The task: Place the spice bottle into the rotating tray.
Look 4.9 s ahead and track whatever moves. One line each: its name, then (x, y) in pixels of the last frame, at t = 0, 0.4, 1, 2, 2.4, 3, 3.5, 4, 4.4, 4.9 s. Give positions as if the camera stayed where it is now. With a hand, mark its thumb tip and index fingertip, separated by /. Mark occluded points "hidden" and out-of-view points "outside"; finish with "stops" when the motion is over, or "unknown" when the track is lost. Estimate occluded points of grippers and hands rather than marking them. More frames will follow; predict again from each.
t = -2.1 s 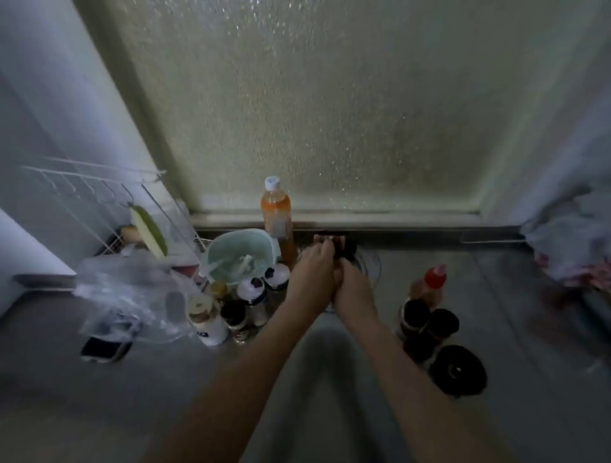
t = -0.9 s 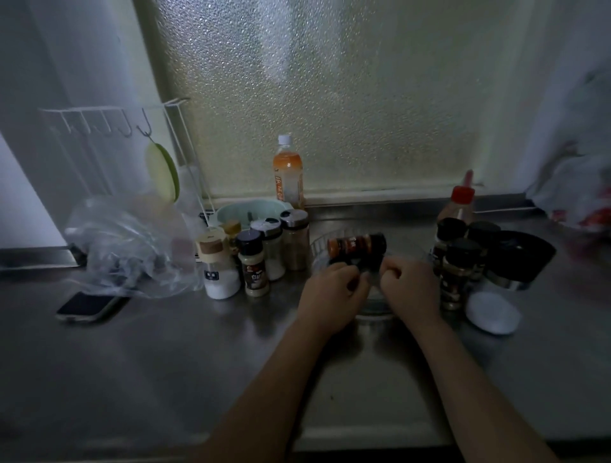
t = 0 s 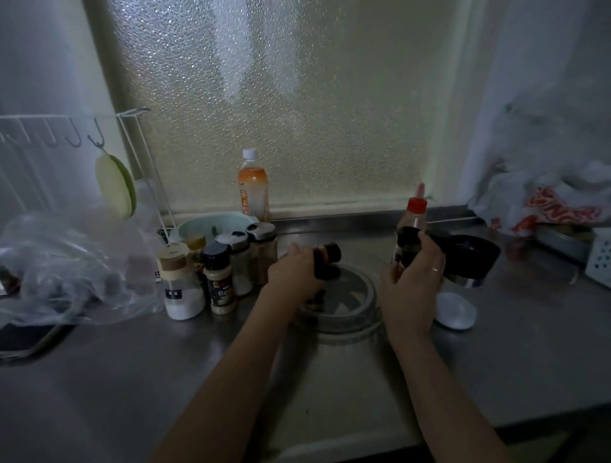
black-capped bottle of red spice: (320, 256) (315, 237) (319, 263) (319, 263) (319, 263) (319, 263) hidden hidden hidden hidden
black-capped bottle of brown spice: (409, 260) (363, 248) (345, 265) (345, 265) hidden hidden hidden hidden hidden hidden
black-capped bottle of pale seasoning: (220, 279) (220, 279) (220, 279) (246, 250) (311, 272) (299, 265) stops
glass salt grinder with black top: (463, 282) (463, 282) (463, 282) (395, 249) (352, 273) (318, 265) stops
black-capped bottle of pale seasoning: (434, 253) (434, 253) (434, 253) (434, 253) (434, 253) (435, 254) (421, 259) (360, 272) stops
steel-lidded glass shaker of white powder: (237, 263) (237, 263) (237, 263) (237, 263) (237, 263) (237, 263) (237, 263) (237, 263) (233, 256) (232, 245)
sauce bottle with red nozzle: (413, 220) (413, 220) (413, 220) (413, 220) (413, 220) (413, 220) (413, 220) (413, 220) (413, 220) (409, 232)
left hand: (319, 278)/(309, 252) (315, 258)/(303, 251) (291, 249)/(288, 229) (267, 250)/(232, 222) (322, 273)/(299, 238) (271, 274)/(259, 262) (272, 273)/(263, 277) (271, 276)/(272, 268) (245, 271)/(210, 251) (247, 251)/(216, 239)
right hand: (398, 264)/(421, 233) (356, 243)/(376, 213) (415, 238)/(441, 223) (362, 251)/(406, 219) (334, 266)/(364, 228) (409, 243)/(452, 234) (403, 251)/(420, 251) (349, 251)/(347, 247) (421, 231)/(435, 225) (411, 216)/(398, 229)

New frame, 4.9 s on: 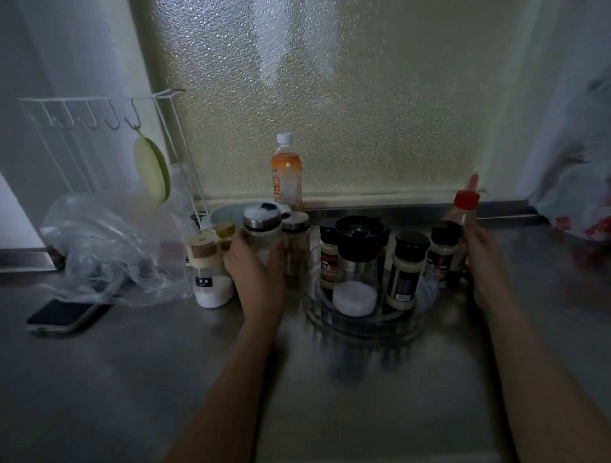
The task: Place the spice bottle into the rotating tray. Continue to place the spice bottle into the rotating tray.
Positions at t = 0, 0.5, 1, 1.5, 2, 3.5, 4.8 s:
clear round rotating tray: (369, 300) (369, 300) (369, 300) (370, 301) (373, 300) (367, 309) (373, 314)
black-capped bottle with dark label: (442, 252) (442, 252) hidden hidden hidden (437, 270) hidden
steel-lidded glass shaker of white powder: (263, 234) (316, 241) (327, 264) (441, 300) stops
sauce bottle with red nozzle: (460, 229) (503, 188) (411, 225) (403, 271) stops
salt jar with beige lid: (209, 271) (209, 271) (209, 271) (209, 271) (209, 271) (201, 255) (329, 277)
left hand: (278, 242)/(247, 228) (323, 243)/(306, 224) (339, 270)/(322, 240) (308, 263)/(294, 264) (303, 271)/(306, 260) (227, 254)/(187, 252) (348, 281)/(330, 256)
right hand: (465, 212)/(445, 225) (499, 181)/(507, 185) (408, 220)/(407, 214) (419, 238)/(420, 220) (413, 241)/(419, 233) (420, 259)/(415, 260) (416, 268)/(411, 262)

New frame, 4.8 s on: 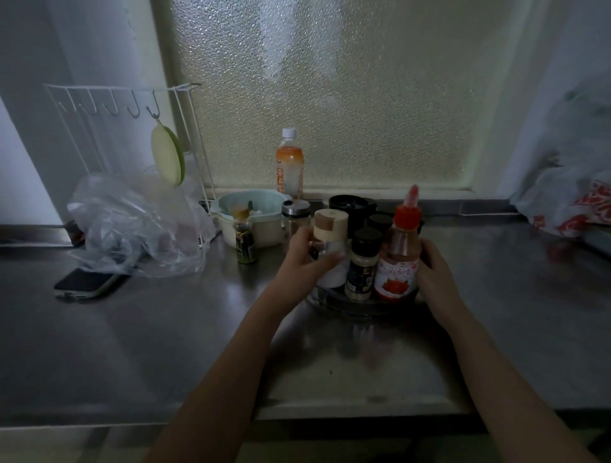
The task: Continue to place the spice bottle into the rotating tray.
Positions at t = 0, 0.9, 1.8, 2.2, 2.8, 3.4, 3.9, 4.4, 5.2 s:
steel-lidded glass shaker of brown powder: (295, 222) (295, 222) (303, 209) (279, 222) (290, 261) (355, 264) (378, 267) (361, 277) (462, 269)
salt jar with beige lid: (329, 248) (319, 240) stops
small dark bottle with gold cap: (244, 236) (244, 228) (295, 192) (259, 210) (263, 240) (308, 231) (326, 230) (319, 247) (311, 247)
left hand: (344, 257)/(329, 237) (259, 241)/(225, 225) (308, 207)/(293, 202) (289, 213)/(265, 208) (308, 240)/(277, 232) (335, 230)/(321, 231) (341, 250)/(326, 242) (329, 268)/(320, 256) (314, 264)/(308, 248)
right hand: (404, 251)/(400, 246) (445, 229)/(420, 243) (434, 237)/(418, 257) (407, 251)/(403, 264) (335, 289)/(350, 263) (331, 278)/(353, 255) (345, 276)/(385, 259) (327, 286)/(365, 267) (412, 262)/(454, 250)

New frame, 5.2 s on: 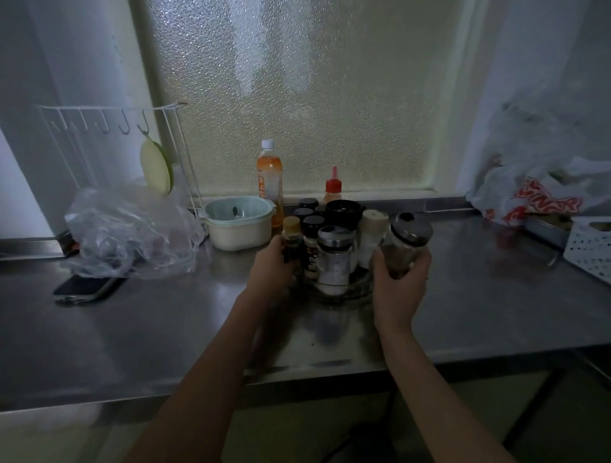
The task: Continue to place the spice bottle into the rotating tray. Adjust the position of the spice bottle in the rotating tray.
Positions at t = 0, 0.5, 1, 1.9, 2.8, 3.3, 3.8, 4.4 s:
glass salt grinder with black top: (344, 216) (344, 216) (344, 216) (344, 216) (344, 216) (344, 216) (333, 212) (332, 206)
steel-lidded glass shaker of white powder: (334, 261) (333, 259) (317, 253) (301, 246) (341, 246) stops
steel-lidded glass shaker of brown powder: (404, 244) (370, 242) (352, 251) (339, 256) stops
salt jar with beige lid: (371, 237) (371, 237) (371, 237) (363, 249) (354, 220) stops
small dark bottle with gold cap: (292, 242) (290, 236) (290, 236) (290, 236) (290, 236) (304, 245) (302, 245) (300, 242)
left hand: (295, 258)/(289, 245) (339, 273)/(324, 257) (327, 269)/(304, 260) (338, 273)/(281, 232) (296, 263)/(294, 255) (330, 256)/(295, 223) (330, 256)/(289, 223) (327, 259)/(291, 238)
right hand: (375, 248)/(409, 237) (355, 252)/(379, 234) (338, 259)/(362, 234) (353, 251)/(369, 244) (380, 268)/(381, 267) (369, 218)/(373, 209) (318, 202)/(337, 207) (315, 204)/(339, 188)

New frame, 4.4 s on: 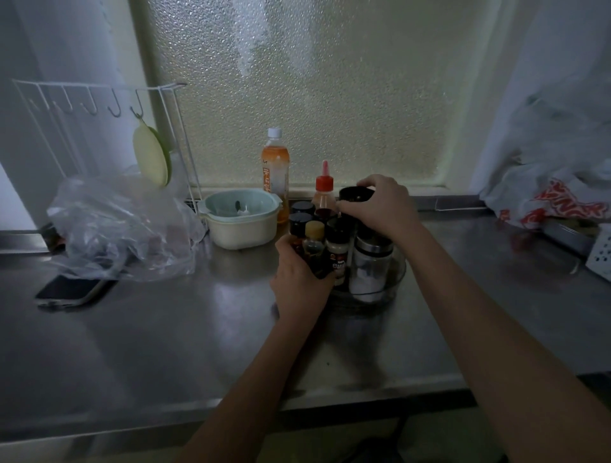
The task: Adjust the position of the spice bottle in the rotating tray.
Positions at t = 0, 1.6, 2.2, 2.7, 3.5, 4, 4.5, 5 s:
black-capped bottle of pale seasoning: (337, 254) (274, 245) (281, 247) (297, 222) hidden hidden hidden hidden
glass salt grinder with black top: (353, 210) (341, 214) (340, 259) (388, 210) stops
small dark bottle with gold cap: (315, 248) hidden hidden hidden (287, 239) (284, 253) (280, 285) (274, 286)
left hand: (342, 266)/(303, 242) (296, 228)/(277, 215) (304, 225)/(279, 210) (312, 232)/(272, 208) (304, 235)/(266, 204) (289, 243)/(280, 227) (270, 249)/(272, 239) (292, 249)/(288, 234)
right hand: (331, 205)/(356, 187) (332, 180)/(362, 158) (318, 224)/(321, 212) (287, 238)/(281, 204) (346, 204)/(347, 215) (316, 270)/(320, 265) (360, 299)/(357, 299) (399, 276)/(401, 281)

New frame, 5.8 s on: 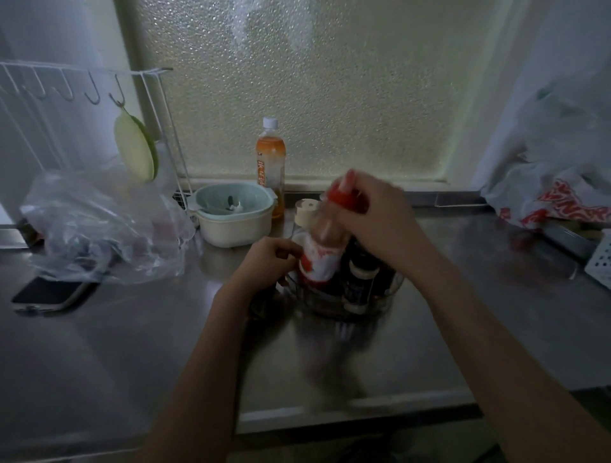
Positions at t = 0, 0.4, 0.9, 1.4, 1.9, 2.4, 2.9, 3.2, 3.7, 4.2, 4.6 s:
black-capped bottle of red spice: (312, 263) (312, 263) (312, 263) (312, 263) (312, 263) (371, 276) (397, 281) (386, 293) (386, 272) (350, 269) (344, 268)
black-capped bottle with dark label: (360, 280) (360, 280) (360, 280) (337, 280) (327, 269) (327, 269) (345, 271) (350, 269) (317, 235) stops
sauce bottle with red nozzle: (327, 239) (307, 220) (305, 244) (319, 227) stops
small dark bottle with gold cap: (264, 298) (248, 293) (257, 301) (265, 294) (285, 278) (306, 263) (323, 248) (329, 248) (287, 247) (319, 279) (312, 279)
left hand: (298, 262)/(305, 261) (262, 258)/(280, 255) (300, 263)/(285, 250) (279, 245)/(281, 238) (315, 232)/(311, 217) (333, 272)/(296, 243) (331, 266)/(321, 266) (342, 266)/(336, 240) (308, 245)/(300, 238) (333, 267)/(322, 262) (323, 263)/(320, 250)
right hand: (316, 201)/(329, 193) (294, 178)/(311, 171) (287, 212)/(300, 198) (331, 236)/(339, 227) (369, 292)/(386, 277) (344, 288)/(365, 280) (364, 287)/(382, 273) (351, 289)/(376, 259) (358, 277)/(382, 257) (341, 284)/(347, 267) (336, 285)/(351, 271)

